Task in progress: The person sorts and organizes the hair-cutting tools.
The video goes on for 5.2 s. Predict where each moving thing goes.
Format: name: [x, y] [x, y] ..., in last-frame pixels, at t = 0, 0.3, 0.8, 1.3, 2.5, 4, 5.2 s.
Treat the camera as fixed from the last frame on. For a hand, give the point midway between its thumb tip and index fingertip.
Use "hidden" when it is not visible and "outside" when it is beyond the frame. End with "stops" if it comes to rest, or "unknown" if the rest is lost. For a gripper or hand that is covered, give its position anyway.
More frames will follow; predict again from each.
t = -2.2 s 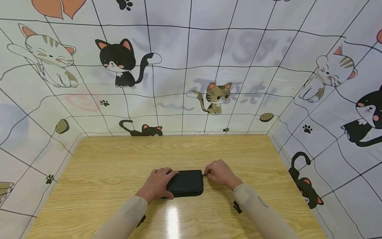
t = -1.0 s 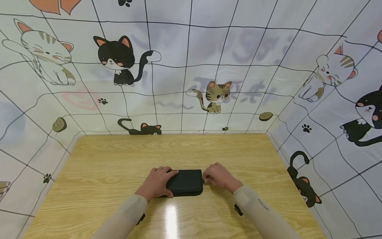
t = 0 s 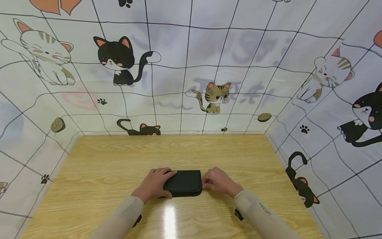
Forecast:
left hand: [177, 185] [170, 185] [165, 185] [165, 183] unknown
right hand: [206, 188] [205, 185] [201, 178] [201, 178] [196, 186] [196, 176] [194, 165]

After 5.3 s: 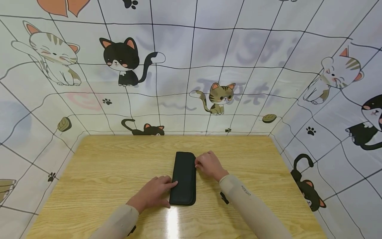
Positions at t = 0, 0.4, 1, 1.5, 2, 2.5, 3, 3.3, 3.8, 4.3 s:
right hand: [198, 166] [198, 167] [198, 170] [198, 171] [198, 175] [199, 180] [199, 184] [199, 186] [199, 189] [199, 193]

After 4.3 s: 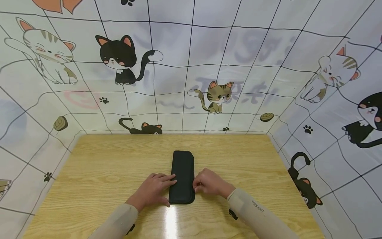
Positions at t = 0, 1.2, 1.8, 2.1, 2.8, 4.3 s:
black zippered tool case: [182, 177] [184, 175] [184, 175] [184, 175] [184, 174] [185, 169]
left hand: [176, 194] [178, 192] [178, 192] [178, 192] [178, 191] [182, 186]

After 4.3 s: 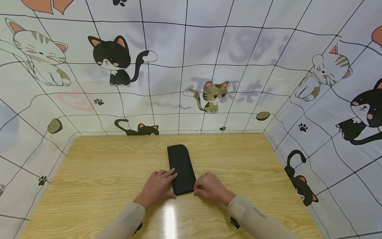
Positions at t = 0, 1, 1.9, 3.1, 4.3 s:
left hand: [179, 186] [179, 186] [179, 186] [179, 186] [184, 179]
right hand: [196, 193] [190, 197] [189, 197] [187, 197] [197, 180]

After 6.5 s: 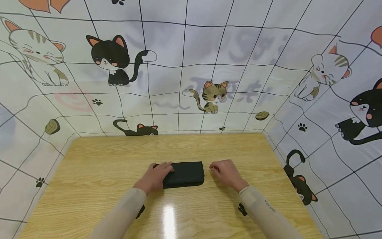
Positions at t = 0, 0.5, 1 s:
left hand: [170, 179] [159, 171] [138, 173]
right hand: [213, 169] [219, 164] [222, 163]

